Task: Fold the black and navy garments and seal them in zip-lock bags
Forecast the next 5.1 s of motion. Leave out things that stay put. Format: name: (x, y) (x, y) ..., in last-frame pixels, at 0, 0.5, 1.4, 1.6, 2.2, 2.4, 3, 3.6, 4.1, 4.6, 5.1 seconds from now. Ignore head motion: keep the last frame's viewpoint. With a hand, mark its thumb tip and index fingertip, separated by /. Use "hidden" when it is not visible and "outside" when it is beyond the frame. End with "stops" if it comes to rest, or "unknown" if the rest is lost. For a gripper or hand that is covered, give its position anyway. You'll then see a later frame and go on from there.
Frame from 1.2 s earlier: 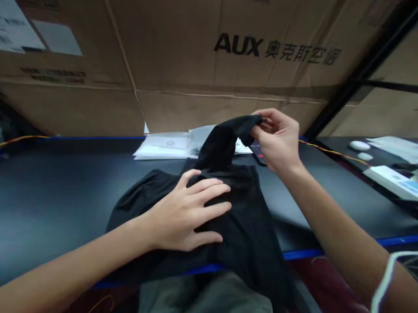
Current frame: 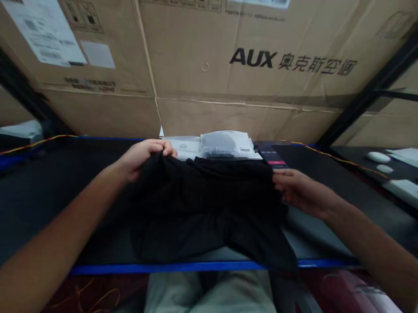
black garment: (209, 184) (214, 190) (210, 197) (215, 196) (215, 196) (214, 196) (215, 200) (215, 206) (213, 205) (215, 203) (216, 197)
left hand: (168, 153)/(163, 156) (198, 188)/(193, 179) (205, 175)/(204, 176) (208, 185)/(207, 167) (202, 174)/(201, 153) (200, 169)/(196, 155) (175, 243)/(183, 218) (169, 240)/(176, 223) (166, 228)/(169, 210) (205, 172)/(206, 168) (201, 165)/(200, 154)
right hand: (264, 180)/(270, 181) (258, 189)/(254, 172) (258, 173)/(258, 174) (255, 169)/(253, 163) (254, 159)/(256, 154) (249, 186)/(245, 174) (260, 228)/(252, 219) (261, 239)/(251, 223) (262, 204)/(259, 201) (252, 168)/(247, 163) (256, 154)/(255, 152)

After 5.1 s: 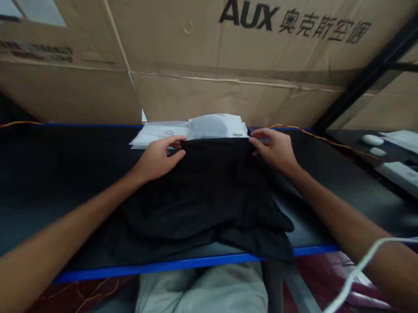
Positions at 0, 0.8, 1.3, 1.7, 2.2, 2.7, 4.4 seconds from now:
black garment: (206, 187) (203, 191) (202, 194) (205, 199) (200, 209) stops
frosted zip-lock bag: (217, 127) (217, 127) (217, 127) (217, 127) (217, 127) (214, 113) (241, 116)
left hand: (187, 152)/(187, 140) (136, 202)/(133, 191) (140, 237)/(141, 212) (135, 250)/(159, 227) (168, 217)/(182, 168) (183, 172)/(183, 166) (165, 149)/(169, 142)
right hand: (249, 139)/(248, 137) (267, 213)/(253, 206) (264, 253)/(253, 232) (264, 236)/(250, 223) (230, 144)/(227, 142) (234, 109)/(230, 106) (259, 104)/(258, 111)

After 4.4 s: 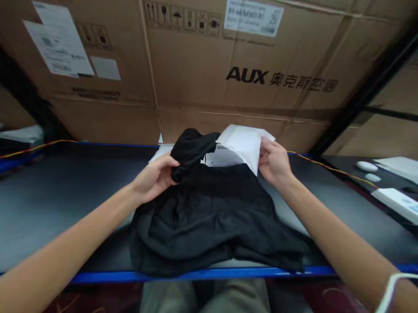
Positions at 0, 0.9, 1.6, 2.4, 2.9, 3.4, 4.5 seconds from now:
black garment: (191, 151) (218, 197) (234, 165) (240, 161) (239, 161) hidden (216, 183)
frosted zip-lock bag: (243, 144) (178, 149) (175, 151) (179, 156) (180, 153) (182, 150) (182, 150)
left hand: (184, 168)/(186, 164) (173, 155)/(173, 153) (175, 155)/(172, 153) (162, 157)/(161, 149) (165, 146)/(155, 140) (208, 174)/(209, 158) (208, 170)/(208, 160)
right hand: (256, 137)/(257, 141) (219, 215)/(205, 191) (245, 167)/(243, 148) (254, 161)/(246, 145) (253, 154)/(249, 149) unknown

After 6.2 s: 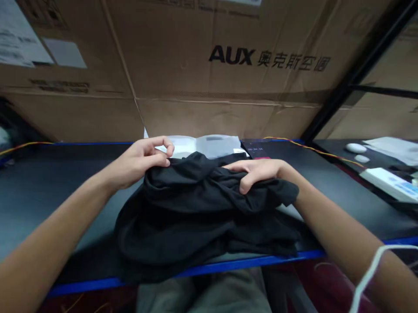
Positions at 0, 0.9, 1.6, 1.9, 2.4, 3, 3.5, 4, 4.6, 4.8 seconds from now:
black garment: (212, 184) (198, 194) (205, 195) (206, 196) (205, 198) (202, 201) (203, 211) (200, 210) (194, 219) (192, 225)
frosted zip-lock bag: (219, 145) (219, 145) (219, 145) (219, 145) (219, 145) (219, 145) (219, 145) (219, 145) (219, 145) (210, 148)
left hand: (174, 165)/(171, 159) (161, 177)/(172, 168) (191, 176)/(195, 176) (186, 171)/(187, 160) (190, 179)/(186, 178) (174, 205)/(168, 200) (149, 254)/(176, 235) (172, 198)/(165, 193) (160, 220)/(157, 208) (157, 220)/(157, 208)
right hand: (241, 195)/(212, 184) (240, 179)/(231, 174) (240, 164)/(236, 158) (236, 163)/(234, 155) (230, 158)/(230, 150) (242, 188)/(233, 185) (245, 246)/(240, 225) (219, 174)/(214, 171) (224, 158)/(217, 157) (223, 160)/(218, 155)

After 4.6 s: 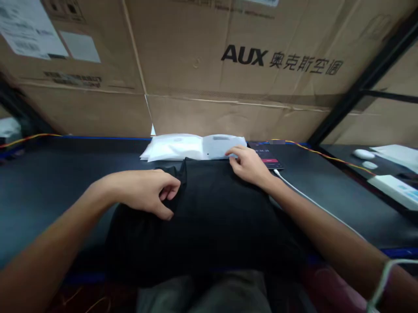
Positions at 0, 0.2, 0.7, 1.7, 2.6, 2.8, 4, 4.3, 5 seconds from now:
black garment: (206, 216) (199, 232) stops
navy garment: hidden hidden (225, 153) (177, 126) (212, 179) (212, 179) (212, 182) (215, 184) (226, 206)
frosted zip-lock bag: (223, 146) (223, 146) (243, 139) (230, 118) (247, 109) (229, 120) (176, 141) (169, 139) (169, 139)
left hand: (169, 215)/(166, 203) (166, 216)/(166, 204) (168, 215)/(167, 204) (175, 136)/(169, 144) (194, 156)/(190, 154) (196, 155)/(196, 147) (163, 141)/(159, 140) (197, 176)/(198, 160) (212, 205)/(221, 183)
right hand: (232, 158)/(224, 157) (231, 160)/(225, 155) (263, 126)/(264, 125) (247, 128)/(255, 129) (249, 137)/(257, 134) (232, 145)/(241, 143) (230, 187)/(231, 180) (243, 201)/(217, 181) (222, 162)/(216, 171)

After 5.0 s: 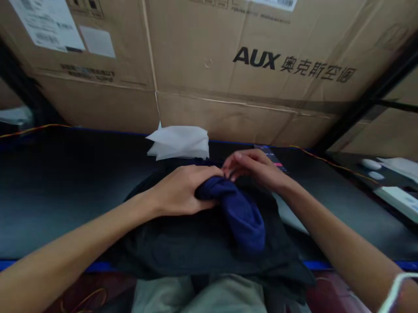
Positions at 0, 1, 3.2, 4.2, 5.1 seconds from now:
navy garment: (234, 204) (209, 177) (217, 215) (220, 212) (220, 208)
left hand: (217, 203)/(227, 182) (189, 169)/(189, 167) (201, 181)/(207, 176) (204, 196)/(202, 178) (180, 230)/(198, 171)
right hand: (230, 161)/(223, 170) (242, 150)/(239, 132) (267, 190)/(260, 185) (237, 189)/(230, 168) (261, 260)/(216, 191)

